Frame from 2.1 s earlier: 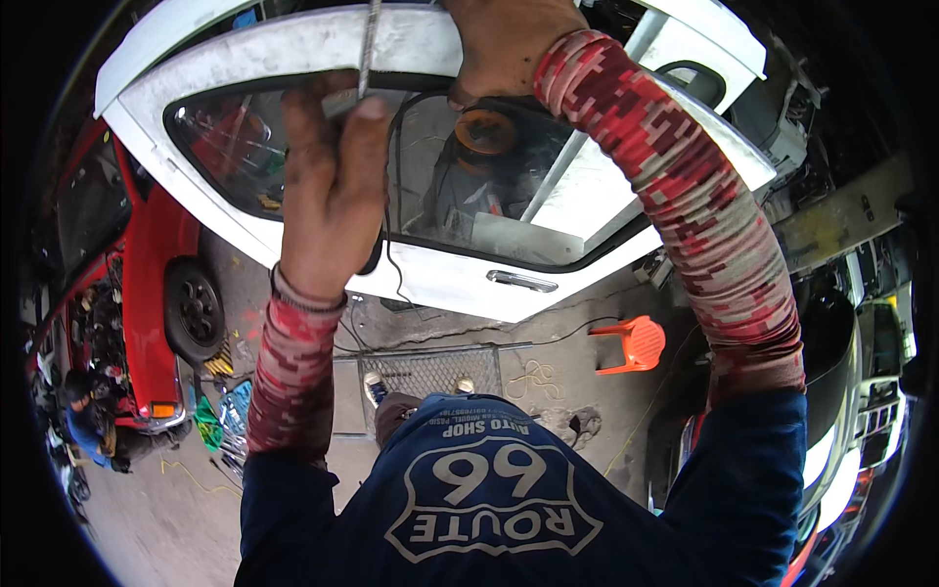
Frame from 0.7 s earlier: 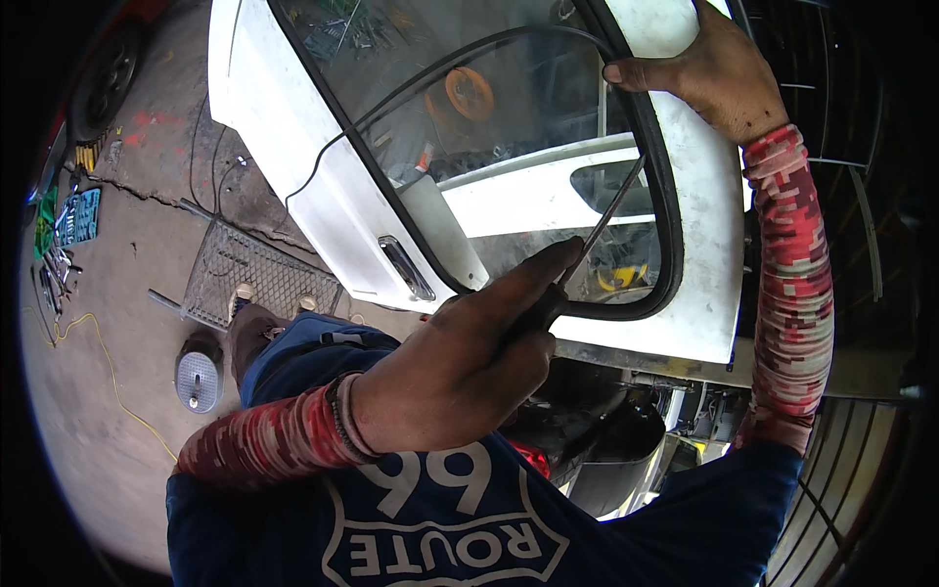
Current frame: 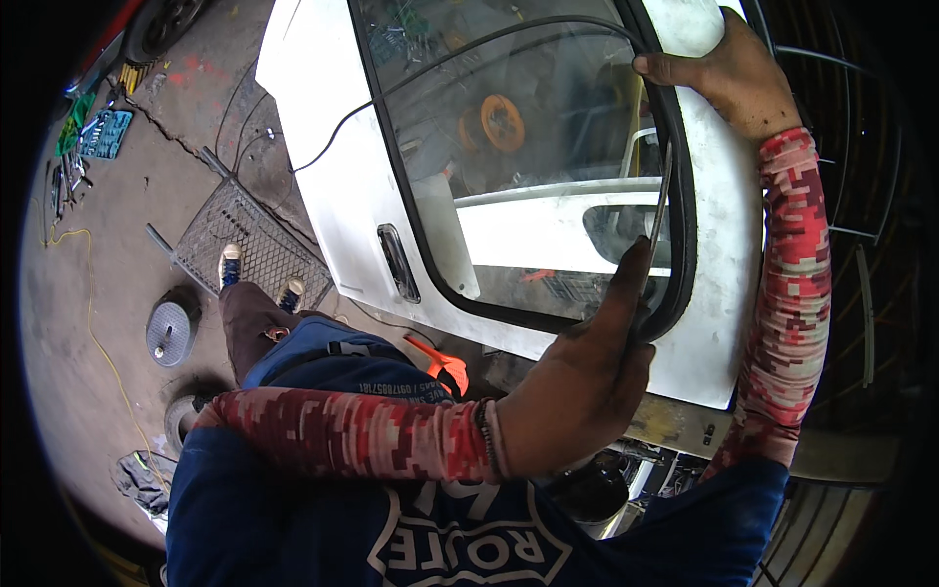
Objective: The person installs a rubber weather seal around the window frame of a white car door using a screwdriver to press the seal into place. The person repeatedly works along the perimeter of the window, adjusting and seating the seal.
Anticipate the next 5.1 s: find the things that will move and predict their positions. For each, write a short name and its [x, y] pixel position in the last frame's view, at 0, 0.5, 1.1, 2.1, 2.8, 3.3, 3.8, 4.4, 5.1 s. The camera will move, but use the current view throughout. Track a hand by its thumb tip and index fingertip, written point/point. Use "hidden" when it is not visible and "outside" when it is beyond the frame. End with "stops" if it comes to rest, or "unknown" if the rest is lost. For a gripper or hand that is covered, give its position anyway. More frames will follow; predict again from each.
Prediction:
long flat screwdriver with black and orange handle: [647, 267] [658, 272] [652, 304] [662, 278] [659, 291] [575, 2] [586, 61] [650, 112] outside
white vehicle door with window: [477, 169] [479, 165] [486, 177] [480, 166] [481, 168] [538, 140] [561, 85] [547, 60] [618, 67]
thin black rubber seal strip: [425, 70] [425, 70] [425, 70] [425, 70] [425, 70] [552, 36] [515, 131] [539, 140] [538, 124]
left hand: [644, 349]/[635, 233] [665, 339]/[634, 224] [665, 361]/[651, 250] [687, 329]/[673, 289] [671, 339]/[671, 312] [645, 50]/[623, 2] [632, 108]/[614, 90] [655, 144]/[652, 124] outside/[605, 6]
right hand: [651, 67]/[707, 17] [652, 59]/[720, 22] [645, 65]/[711, 23] [654, 65]/outside [657, 56]/outside [662, 68]/[721, 31] [676, 230]/[763, 170] [684, 219]/[761, 184] [686, 214]/[754, 187]

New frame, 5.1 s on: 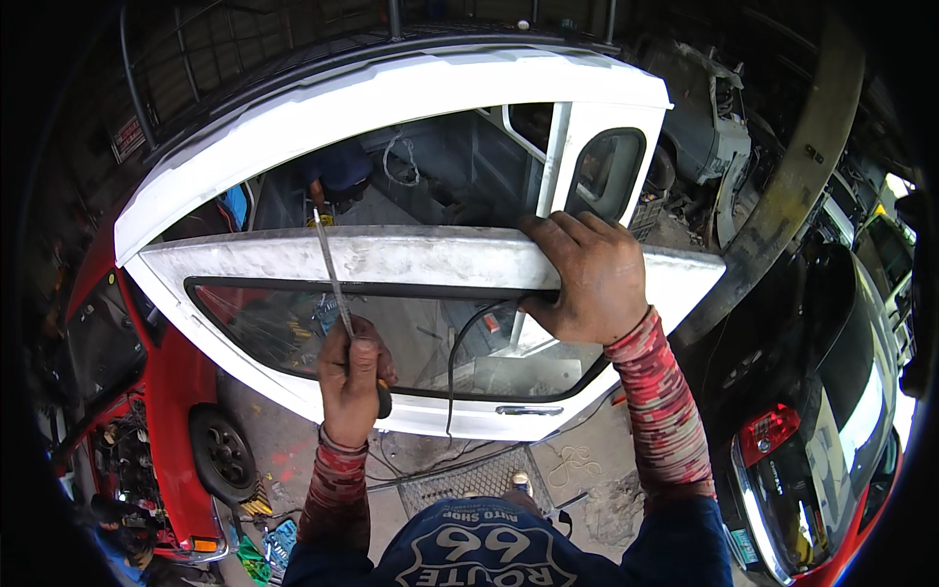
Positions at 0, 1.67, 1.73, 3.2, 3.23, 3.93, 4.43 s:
long flat screwdriver with black and orange handle: [352, 336] [368, 383] [377, 378] [388, 429] [385, 425] [391, 428] [418, 479]
white vehicle door with window: [418, 352] [423, 412] [427, 412] [432, 365] [433, 358] [421, 327] [439, 319]
left hand: [367, 332]/[375, 337] [433, 393]/[344, 383] [449, 393]/[360, 384] [382, 436]/[383, 421] [380, 428]/[382, 415] [387, 433]/[381, 444] [419, 485]/[407, 491]
right hand: [538, 298]/[528, 222] [410, 304]/[402, 264] [422, 302]/[415, 262] [508, 284]/[496, 223] [510, 287]/[497, 222] [511, 264]/[497, 204] [469, 259]/[472, 209]

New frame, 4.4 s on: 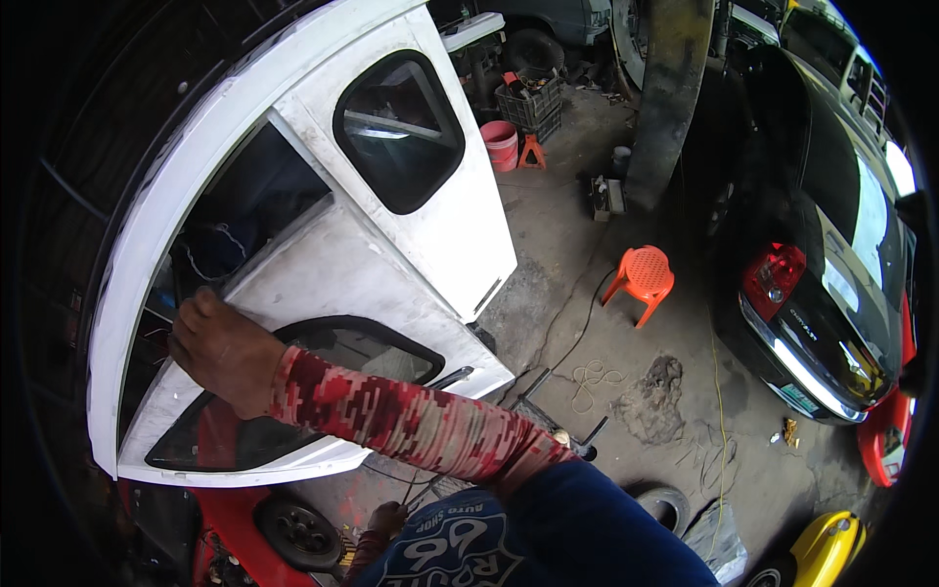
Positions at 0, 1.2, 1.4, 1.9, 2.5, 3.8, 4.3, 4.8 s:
long flat screwdriver with black and orange handle: [405, 502] [447, 518] [449, 499] [454, 476] [608, 465] hidden hidden [545, 164]
white vehicle door with window: [315, 374] [343, 402] [327, 390] [332, 397] [332, 397] [332, 397] [332, 397] hidden
left hand: [406, 508]/[403, 515] [456, 518]/[457, 529] [450, 499]/[452, 509] [453, 480]/[461, 474] [584, 475]/[590, 463] [578, 329]/[570, 328] [566, 235]/[559, 241] [510, 222]/[507, 230]
right hand: [221, 381]/[192, 342] [201, 421]/[181, 388] [208, 383]/[180, 359] [398, 437]/[380, 423] [636, 463]/[619, 462] [711, 443]/[705, 442] [655, 260]/[656, 257] [542, 168]/[544, 170]

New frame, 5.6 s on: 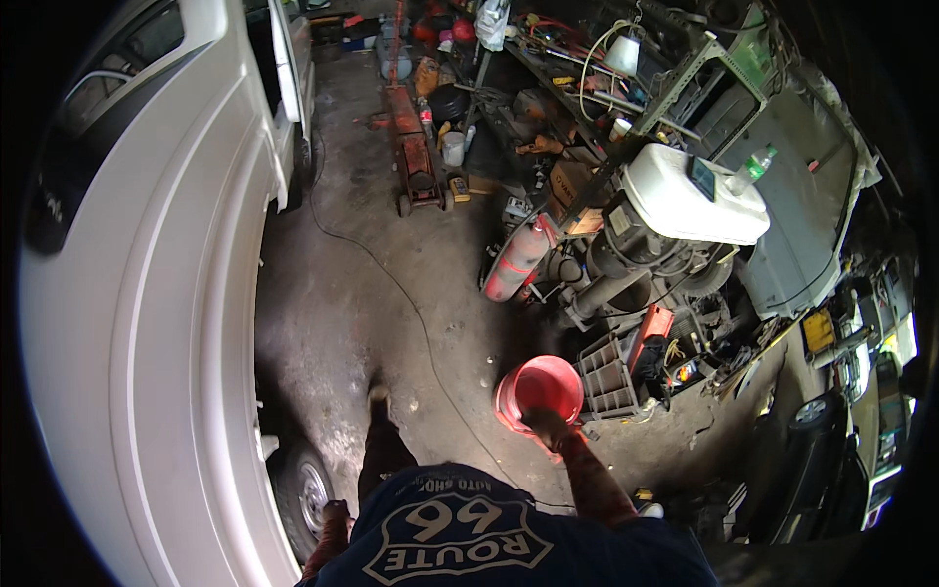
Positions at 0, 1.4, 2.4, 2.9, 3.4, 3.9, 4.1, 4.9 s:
long flat screwdriver with black and orange handle: hidden [526, 262] [430, 295] [422, 296] [412, 295] [427, 290] [421, 286] [481, 265]
left hand: [356, 503]/[353, 499] [614, 141]/[624, 140] [610, 153]/[619, 155] [607, 152]/[621, 156] [631, 138]/[632, 150] [617, 156]/[619, 159] [618, 162]/[622, 166] [623, 116]/[627, 123]
right hand: [520, 424]/[526, 423] [524, 249]/[520, 256] [434, 280]/[427, 286] [429, 283]/[421, 288] [418, 280]/[411, 287] [434, 274]/[425, 285] [431, 273]/[424, 283] [488, 247]/[480, 263]

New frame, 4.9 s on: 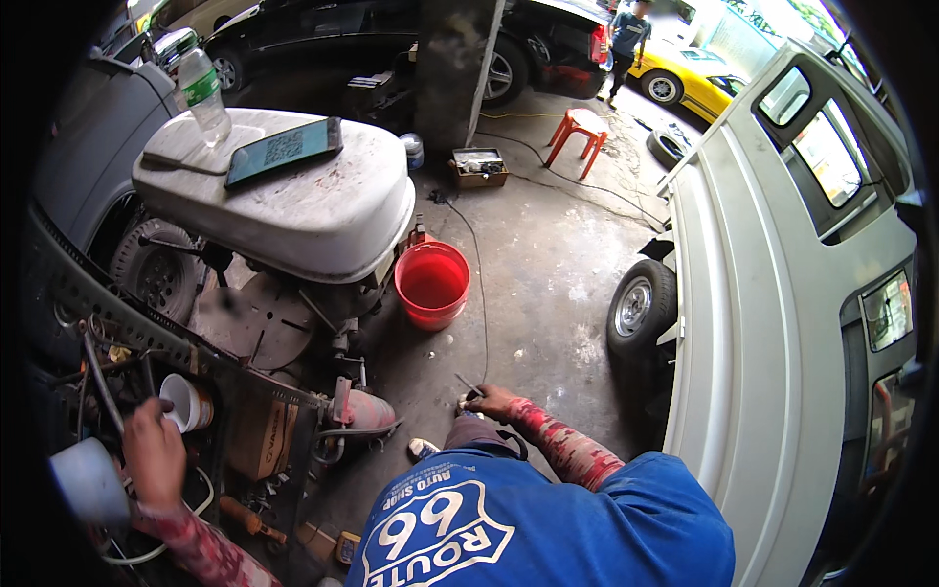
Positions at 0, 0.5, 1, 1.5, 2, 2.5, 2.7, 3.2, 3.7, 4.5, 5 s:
long flat screwdriver with black and orange handle: [481, 393] [538, 324] [671, 234] [635, 285] [639, 218] [666, 121] [678, 115] [696, 130] [702, 152] [719, 139] [708, 120]
left hand: [159, 421]/[161, 407] [486, 357]/[500, 324] [644, 201]/[637, 188] [606, 148]/[604, 142] [618, 101]/[616, 100] [647, 89]/[645, 91] [658, 89]/[656, 91] [666, 88]/[665, 89] [698, 100]/[698, 102] [720, 121]/[720, 125] [743, 129]/[742, 133]
right hand: [464, 407]/[470, 402] [516, 329]/[504, 316] [656, 223]/[641, 212] [627, 277]/[630, 286] [632, 212]/[632, 219] [660, 112]/[657, 115] [672, 109]/[670, 111] [695, 126]/[693, 130] [699, 147]/[698, 153] [720, 142]/[718, 145] [712, 125]/[709, 128]

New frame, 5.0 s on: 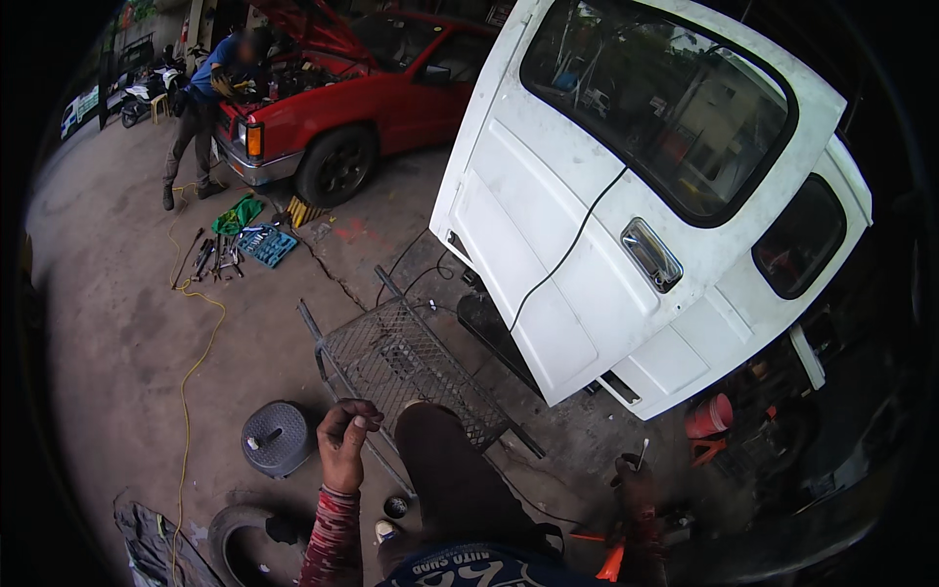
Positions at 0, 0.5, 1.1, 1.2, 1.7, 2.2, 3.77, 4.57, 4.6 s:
long flat screwdriver with black and orange handle: [637, 470] [700, 337] [730, 101] [735, 92] [734, 88] [733, 82] hidden [728, 94] [724, 91]
thin black rubber seal strip: [621, 175] [621, 175] [621, 175] [621, 175] [704, 223] [719, 230] [653, 202] [684, 256] [689, 254]
left hand: [363, 420]/[370, 414] [405, 340]/[415, 336] [675, 45]/[676, 35] [689, 41]/[690, 32] [727, 59]/[733, 61] [734, 55]/[745, 58] [716, 59]/[726, 71] [673, 43]/[675, 48] [677, 47]/[676, 52]
right hand: [618, 460]/[620, 459] [523, 420]/[510, 411] [727, 79]/[717, 92] [723, 69]/[717, 82] [718, 79]/[715, 83] [723, 76]/[719, 83] [704, 64]/[691, 76] [749, 77]/[740, 99] [743, 74]/[733, 96]

